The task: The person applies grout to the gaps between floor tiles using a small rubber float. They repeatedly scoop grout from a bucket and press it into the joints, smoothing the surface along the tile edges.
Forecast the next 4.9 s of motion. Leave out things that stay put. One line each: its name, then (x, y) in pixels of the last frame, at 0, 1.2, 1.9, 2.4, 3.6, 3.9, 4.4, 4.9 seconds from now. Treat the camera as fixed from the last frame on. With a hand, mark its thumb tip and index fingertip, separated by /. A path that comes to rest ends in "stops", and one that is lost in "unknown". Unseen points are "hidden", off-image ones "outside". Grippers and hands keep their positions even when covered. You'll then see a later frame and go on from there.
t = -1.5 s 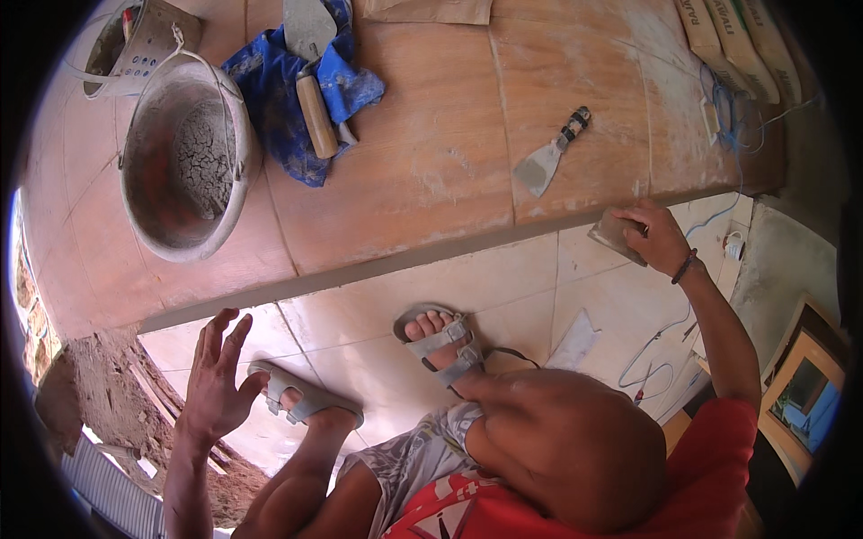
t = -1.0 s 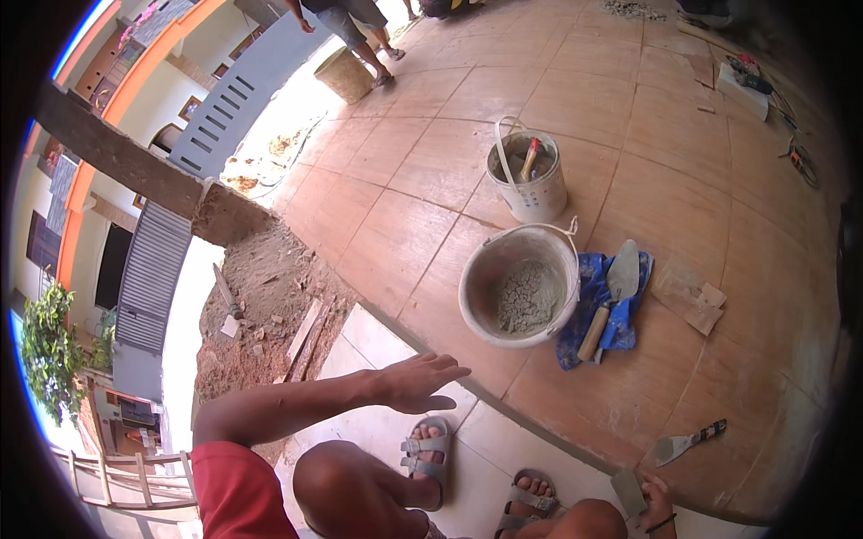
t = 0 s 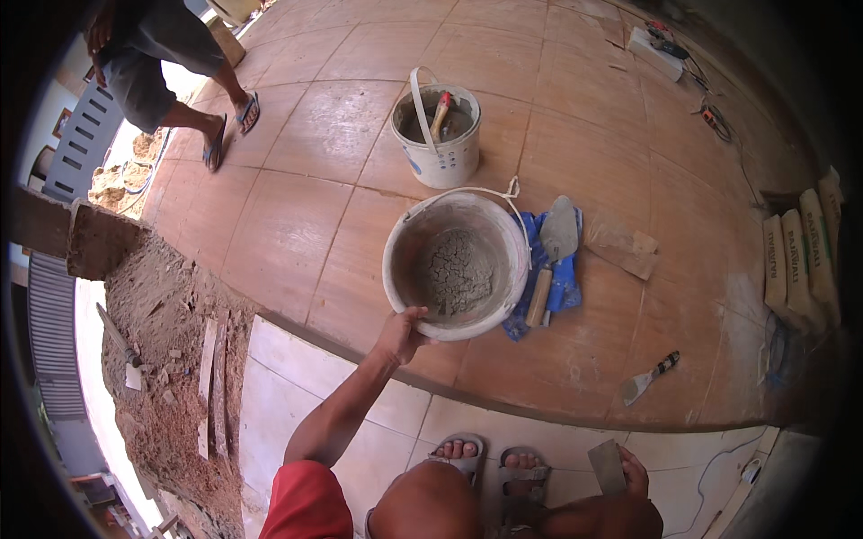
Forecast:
wide grey grout bucket: (456, 265) (668, 297) (677, 324) stops
small rectangular grout float: (608, 468) (603, 535) outside outside (723, 413) (648, 397) (588, 424) (677, 433)
left hand: (420, 312)/(427, 311) (636, 303)/(631, 307) (552, 351)/(577, 339) (571, 357)/(575, 354) (652, 410)/(653, 392) (552, 459)/(529, 465) stops
right hand: (624, 465)/(616, 449) (621, 537)/(614, 523) outside unknown

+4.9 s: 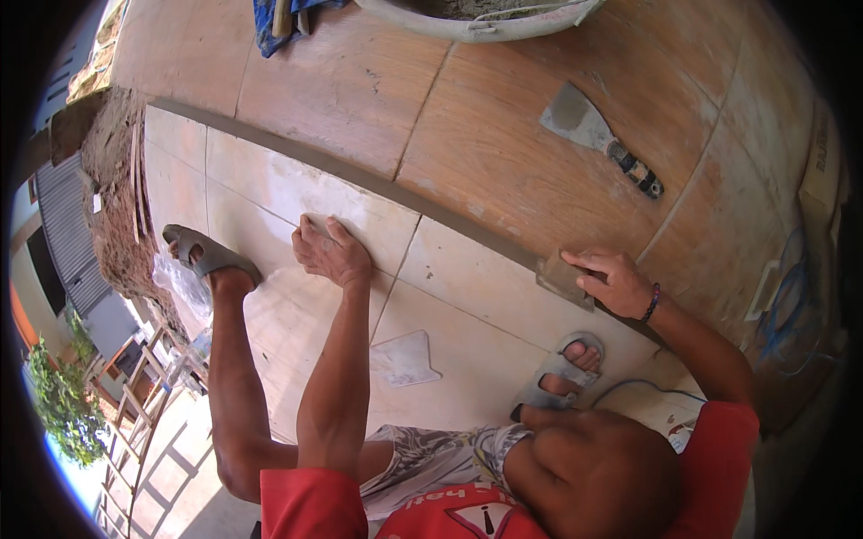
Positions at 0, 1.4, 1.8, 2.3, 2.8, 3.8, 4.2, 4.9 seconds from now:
small rectangular grout float: (566, 279) (670, 322) (595, 291) (706, 355) (624, 313) (653, 330) (720, 369) (705, 352)
left hand: (332, 220)/(302, 220) (312, 217)/(287, 218) (314, 214)/(289, 215) (306, 213)/(282, 213) stops
right hand: (584, 283)/(567, 256) (683, 325)/(673, 302) (606, 293)/(587, 273) (714, 356)/(707, 337) (638, 314)/(623, 297) (664, 329)/(652, 312) (726, 371)/(724, 357) (718, 349)/(713, 332)

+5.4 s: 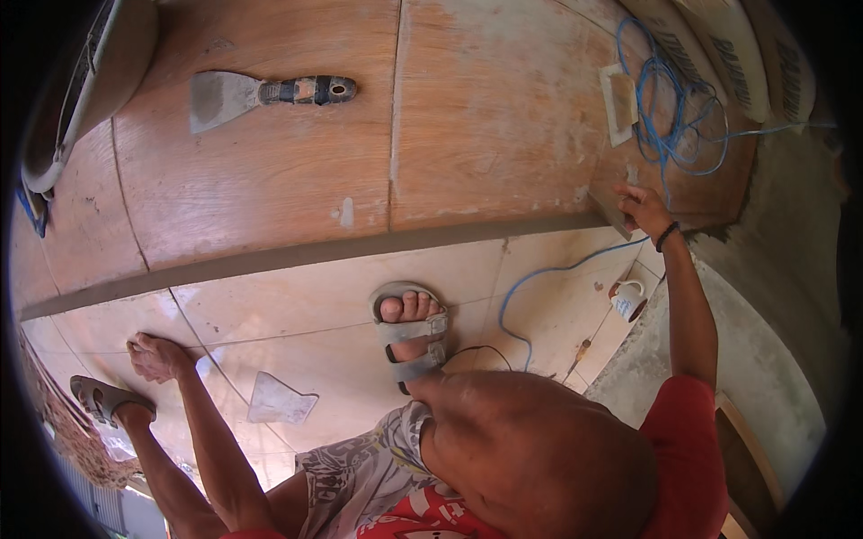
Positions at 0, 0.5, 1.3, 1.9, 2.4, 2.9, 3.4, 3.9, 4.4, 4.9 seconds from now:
small rectangular grout float: (611, 209) (598, 212) (503, 194) (567, 225) (500, 206) (180, 262) (317, 251) (193, 248) (176, 263) (233, 234)
left hand: (136, 333)/(128, 344) (136, 334)/(128, 345) (137, 338)/(129, 348) (139, 334)/(130, 344) (149, 325)/(137, 336) stops
right hand: (620, 205)/(613, 192) (611, 215)/(606, 202) (521, 181)/(508, 164) (584, 211)/(570, 200) (517, 198)/(503, 173) (183, 247)/(171, 238) (337, 234)/(310, 224) (195, 233)/(184, 221) (178, 251)/(167, 243) (242, 210)/(220, 199)

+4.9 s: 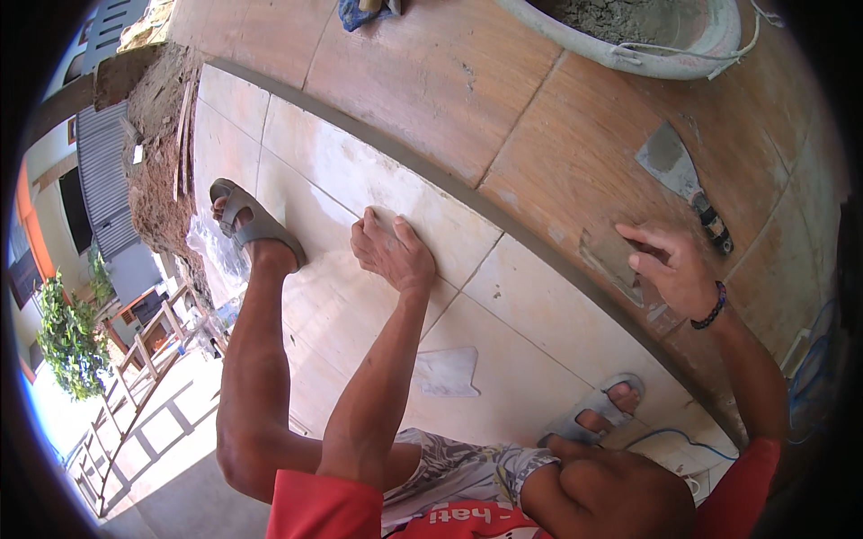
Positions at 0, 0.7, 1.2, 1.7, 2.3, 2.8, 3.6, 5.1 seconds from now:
small rectangular grout float: (611, 261) (437, 169) (526, 204) (383, 132) (674, 345) (467, 133) (462, 179) (651, 334)
left hand: (400, 220)/(367, 212) (405, 225)/(370, 215) (406, 229)/(370, 216) (416, 227)/(378, 214) (415, 222)/(379, 211) (418, 216)/(382, 204) (413, 220)/(378, 209) (392, 214)/(360, 206)
right hand: (638, 258)/(621, 227) (450, 157)/(434, 140) (554, 199)/(533, 172) (388, 122)/(379, 109) (690, 356)/(685, 332) (472, 126)/(459, 106) (475, 166)/(461, 146) (666, 337)/(657, 312)

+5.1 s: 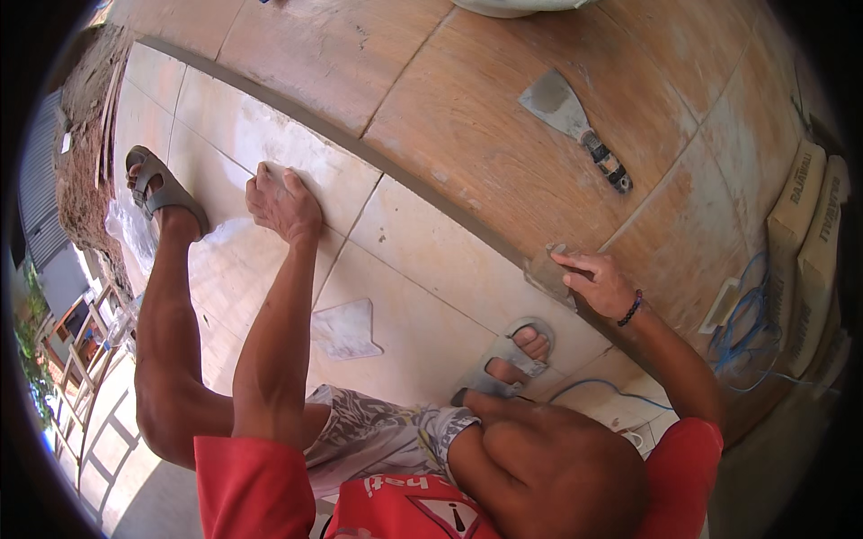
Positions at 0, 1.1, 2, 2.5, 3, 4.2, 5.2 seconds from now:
small rectangular grout float: (552, 276) (572, 295) (589, 313) (655, 342) (630, 349) (670, 383) (643, 363)
left hand: (288, 174)/(259, 169) (286, 171)/(257, 167) (275, 168)/(250, 164) (270, 166)/(247, 162) (266, 164)/(244, 162) stops
right hand: (569, 278)/(556, 255) (591, 302)/(579, 281) (604, 318)/(592, 298) (663, 342)/(658, 324) (640, 353)/(633, 338) (674, 382)/(669, 368) (655, 368)/(648, 354)

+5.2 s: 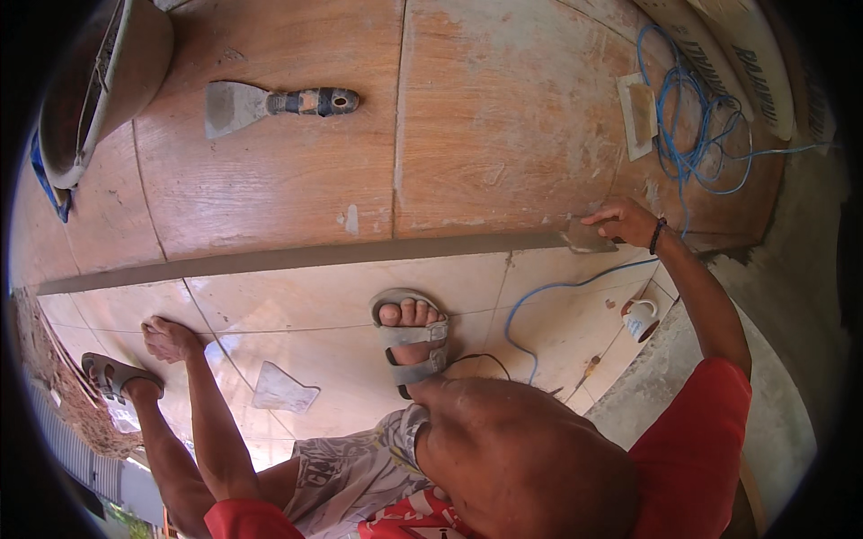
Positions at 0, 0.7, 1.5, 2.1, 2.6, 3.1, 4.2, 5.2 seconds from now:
small rectangular grout float: (588, 236) (491, 237) (583, 208) (642, 229) (578, 225) (627, 226) (620, 241) (545, 236)
right hand: (606, 233)/(587, 223) (505, 226)/(479, 218) (596, 206)/(578, 194) (652, 229)/(639, 219) (599, 213)/(583, 196) (635, 209)/(623, 202) (630, 233)/(625, 222) (560, 230)/(539, 220)

